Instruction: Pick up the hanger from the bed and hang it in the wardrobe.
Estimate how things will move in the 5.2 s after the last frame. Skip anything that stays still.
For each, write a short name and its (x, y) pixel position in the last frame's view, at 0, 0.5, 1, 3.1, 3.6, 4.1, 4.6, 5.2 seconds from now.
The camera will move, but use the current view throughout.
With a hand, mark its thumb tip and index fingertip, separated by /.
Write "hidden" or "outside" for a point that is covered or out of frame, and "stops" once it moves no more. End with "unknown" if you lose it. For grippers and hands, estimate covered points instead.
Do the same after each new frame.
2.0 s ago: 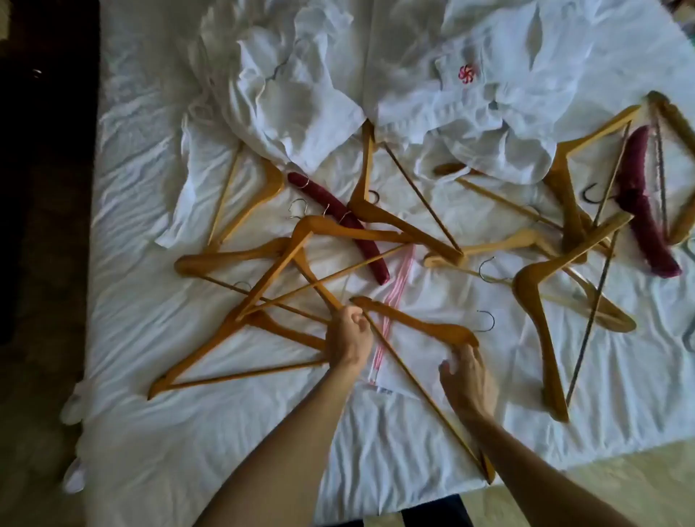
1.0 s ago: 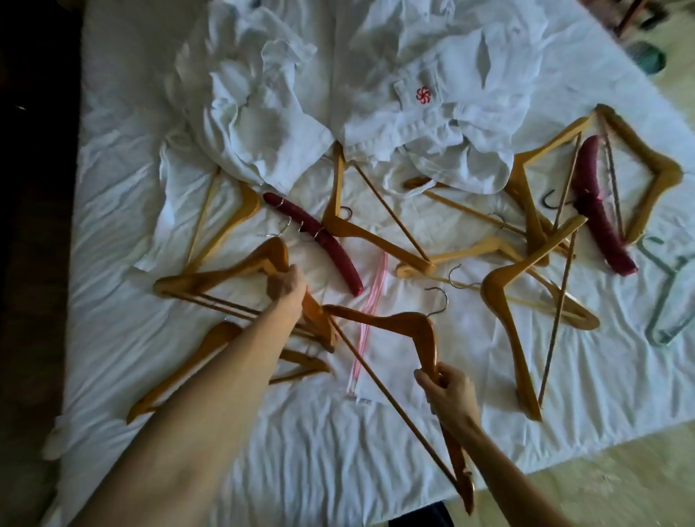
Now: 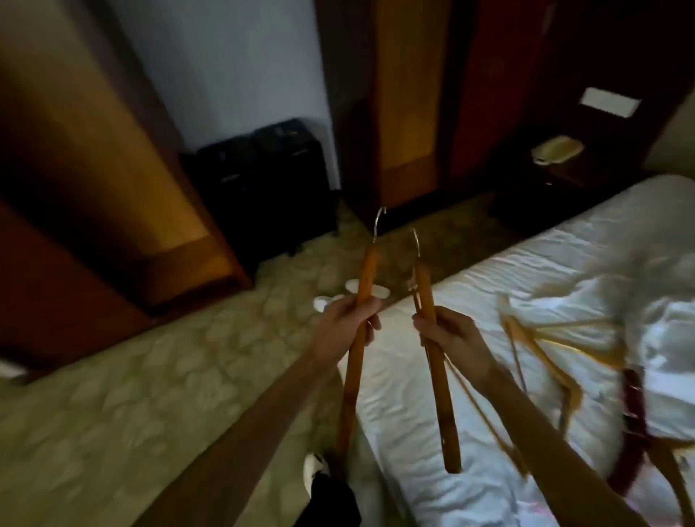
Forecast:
brown wooden hanger: (363, 304) (91, 301) (53, 234) outside outside outside hidden hidden
brown wooden hanger: (429, 321) (132, 280) (79, 217) hidden hidden outside hidden hidden
left hand: (375, 302)/(380, 317) (89, 287)/(106, 299) (43, 218)/(59, 227) outside outside outside (135, 133)/(137, 134) (138, 257)/(132, 257)
right hand: (417, 322)/(413, 325) (109, 275)/(119, 283) (59, 210)/(67, 219) unknown

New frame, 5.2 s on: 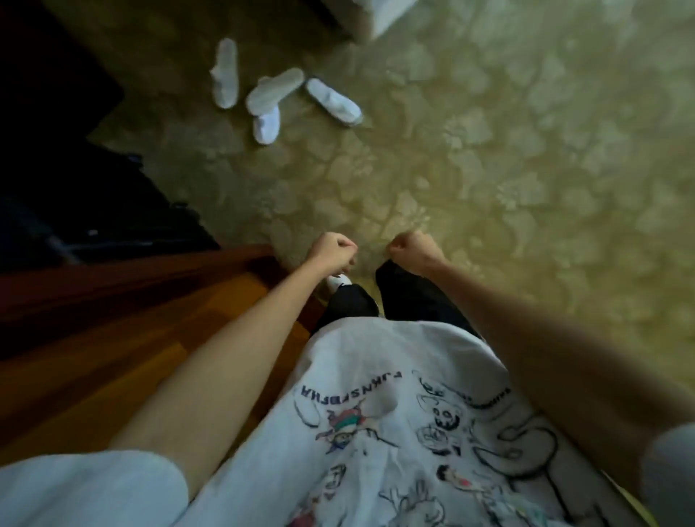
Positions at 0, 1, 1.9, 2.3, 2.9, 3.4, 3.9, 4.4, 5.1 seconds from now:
left hand: (349, 252)/(356, 256) (485, 57)/(489, 64) outside outside outside outside outside outside outside
right hand: (395, 252)/(394, 261) outside outside outside outside outside outside outside outside

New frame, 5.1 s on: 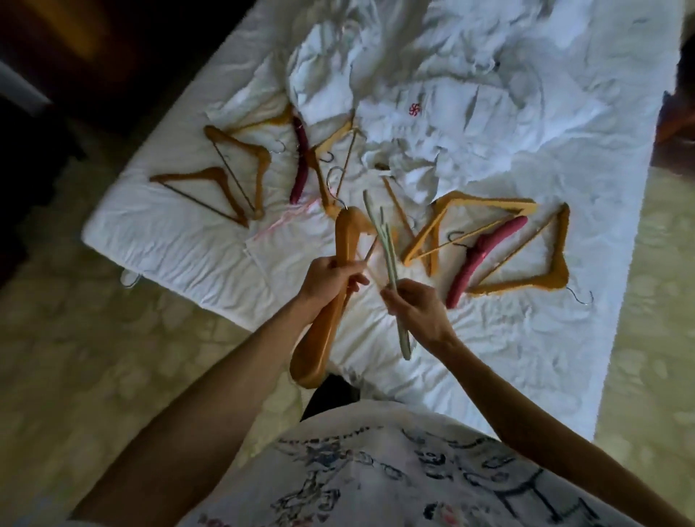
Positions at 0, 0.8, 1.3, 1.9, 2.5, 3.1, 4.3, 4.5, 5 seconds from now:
broad-shouldered wooden hanger: (343, 261) outside outside outside outside outside outside outside outside
mint green plastic hanger: (391, 272) outside outside outside outside outside outside outside outside
left hand: (365, 261)/(363, 272) outside/(4, 398) outside outside outside outside outside outside outside
right hand: (385, 290)/(384, 302) outside/(18, 386) outside outside outside outside outside outside outside

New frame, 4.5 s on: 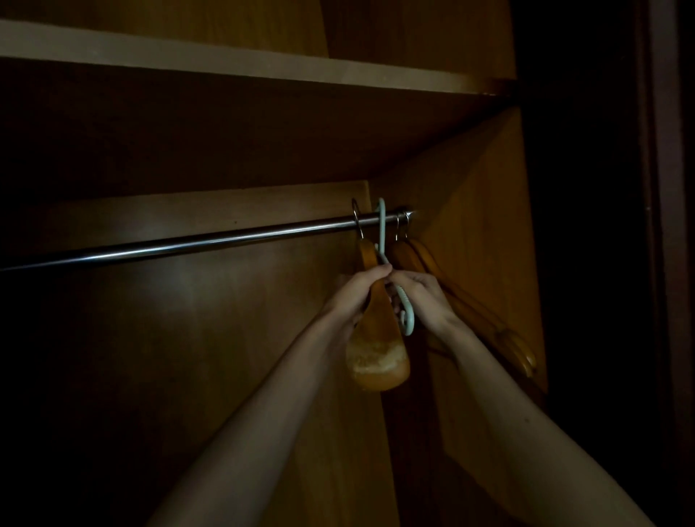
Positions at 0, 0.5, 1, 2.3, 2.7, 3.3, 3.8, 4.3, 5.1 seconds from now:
broad-shouldered wooden hanger: (377, 308) (388, 318) (407, 331) hidden hidden hidden hidden hidden hidden
mint green plastic hanger: (395, 283) (402, 293) (392, 265) hidden hidden hidden hidden hidden hidden
left hand: (393, 268)/(394, 288) (410, 278)/(397, 294) (408, 281)/(406, 307) outside unknown
right hand: (389, 273)/(381, 291) (397, 286)/(384, 299) (409, 296)/(396, 292) unknown

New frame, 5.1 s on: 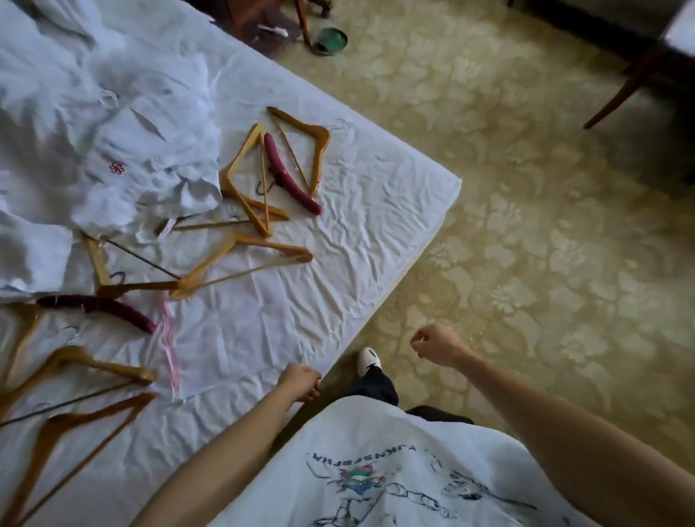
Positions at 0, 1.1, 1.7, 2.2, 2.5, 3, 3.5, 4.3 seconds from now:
pale wooden hanger: (233, 241) (233, 241) (234, 239) (232, 226) (250, 218) (272, 314) outside hidden
burgundy padded hanger: (285, 179) (285, 179) (286, 176) (305, 164) (278, 166) (247, 245) outside hidden
left hand: (316, 375)/(319, 383) (278, 232)/(281, 241) (259, 240)/(258, 250) (242, 219)/(256, 232) (237, 194)/(256, 207) (262, 292)/(269, 286) outside unknown
right hand: (418, 344)/(414, 349) (321, 191)/(320, 196) (301, 200)/(303, 190) (320, 187)/(327, 183) (290, 178)/(292, 183) (269, 239)/(276, 261) outside unknown

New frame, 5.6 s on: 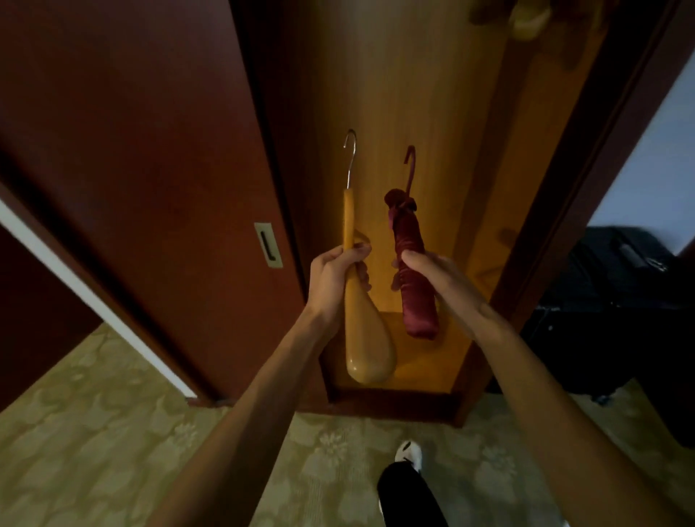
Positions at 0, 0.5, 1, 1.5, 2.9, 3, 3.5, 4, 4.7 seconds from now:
pale wooden hanger: (354, 277) (396, 52) outside outside outside outside hidden hidden hidden
burgundy padded hanger: (410, 255) (427, 70) outside outside outside hidden hidden hidden hidden
left hand: (369, 251)/(367, 266) (400, 53)/(403, 68) outside outside (457, 74)/(462, 80) (449, 126)/(455, 131) (416, 301)/(415, 307) (391, 373)/(387, 373) outside
right hand: (404, 256)/(391, 268) (423, 67)/(412, 81) outside outside (465, 113)/(461, 110) (457, 155)/(454, 155) (424, 313)/(424, 318) (386, 429)/(384, 432) outside

